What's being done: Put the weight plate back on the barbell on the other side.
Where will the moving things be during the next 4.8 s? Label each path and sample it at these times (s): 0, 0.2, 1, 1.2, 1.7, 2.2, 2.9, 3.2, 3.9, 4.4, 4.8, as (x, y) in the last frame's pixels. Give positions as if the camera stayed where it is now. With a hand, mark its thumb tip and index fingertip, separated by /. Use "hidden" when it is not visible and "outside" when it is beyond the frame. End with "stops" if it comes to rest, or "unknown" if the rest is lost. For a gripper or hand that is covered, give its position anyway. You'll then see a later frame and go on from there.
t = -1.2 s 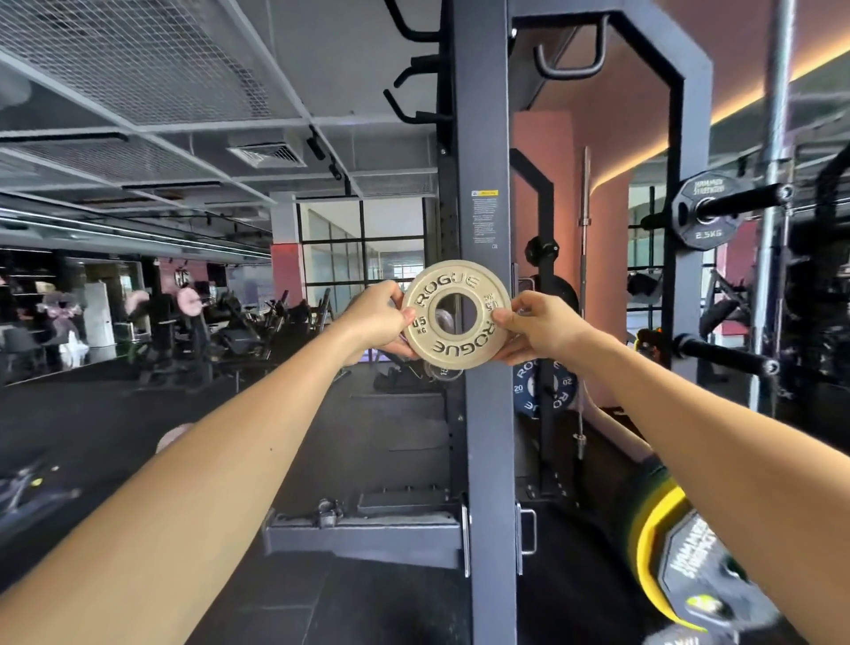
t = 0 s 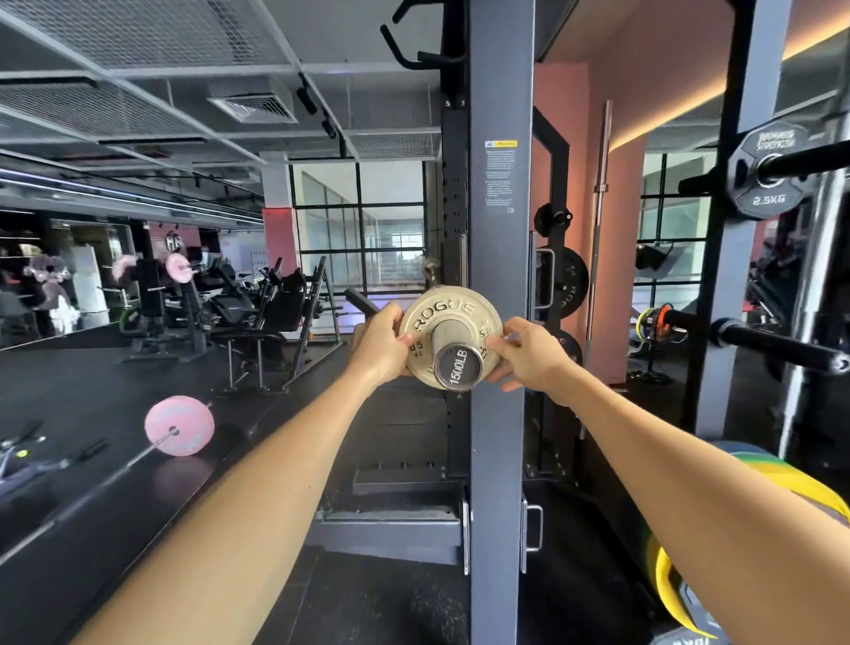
small cream Rogue weight plate: (452, 336) (447, 323) (442, 303) stops
black barbell collar clamp: (316, 504) (316, 504) (316, 504) (316, 504) (316, 504) (316, 504) (316, 504) (316, 504) (303, 472) (298, 457) (351, 440)
left hand: (410, 331)/(409, 331) (412, 318)/(414, 316) (415, 305)/(416, 302) (417, 303)/(417, 303) (385, 322)/(374, 318) (249, 375)/(240, 367) (289, 475)/(288, 470) (314, 517)/(311, 507) (296, 482)/(294, 481) (275, 471)/(276, 467) (328, 445)/(334, 441)
right hand: (487, 337)/(492, 342) (477, 322)/(482, 329) (465, 302)/(469, 308) (464, 301)/(468, 307) (430, 356)/(434, 354) (293, 381)/(315, 372) (320, 478)/(325, 470) (333, 503)/(332, 491) (322, 464)/(324, 451) (320, 440)/(318, 449) (373, 422)/(375, 427)

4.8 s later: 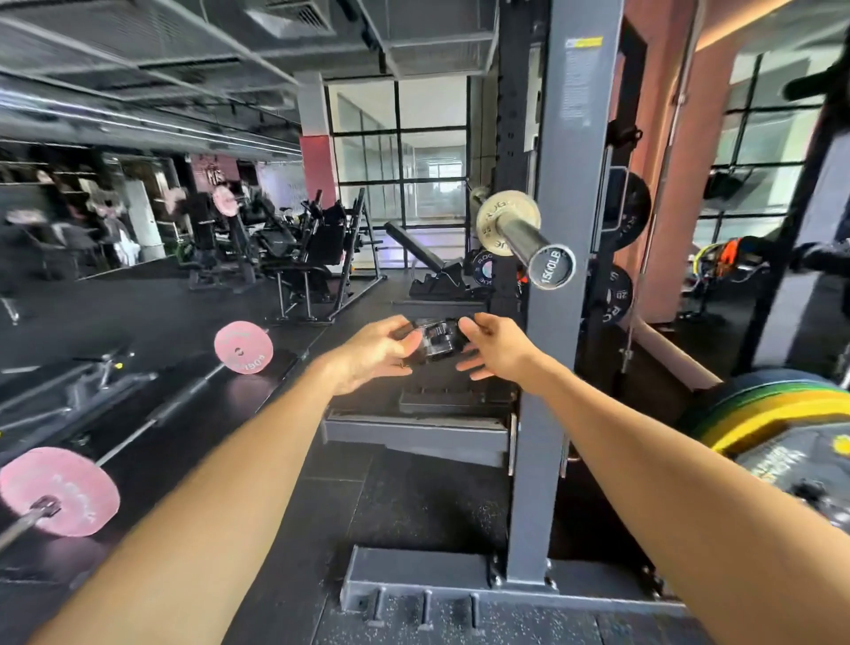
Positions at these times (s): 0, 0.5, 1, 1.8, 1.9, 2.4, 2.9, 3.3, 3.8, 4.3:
black barbell collar clamp: (441, 339) (528, 333) (563, 273) (539, 246) (532, 240) (517, 226) stops
left hand: (426, 339)/(427, 339) (530, 290)/(525, 315) (593, 215)/(538, 254) (529, 210)/(530, 242) (526, 204)/(521, 237) (512, 199)/(509, 223) (508, 202)/(512, 223) (511, 199)/(518, 221) (518, 191)/(522, 217) (513, 196)/(514, 220)
right hand: (465, 322)/(462, 329) (575, 290)/(569, 324) (616, 240)/(610, 274) (566, 230)/(563, 245) (558, 227)/(558, 243) (536, 214)/(535, 230) (536, 208)/(535, 221) (530, 211)/(503, 201) (535, 214)/(532, 222) (536, 213)/(533, 223)

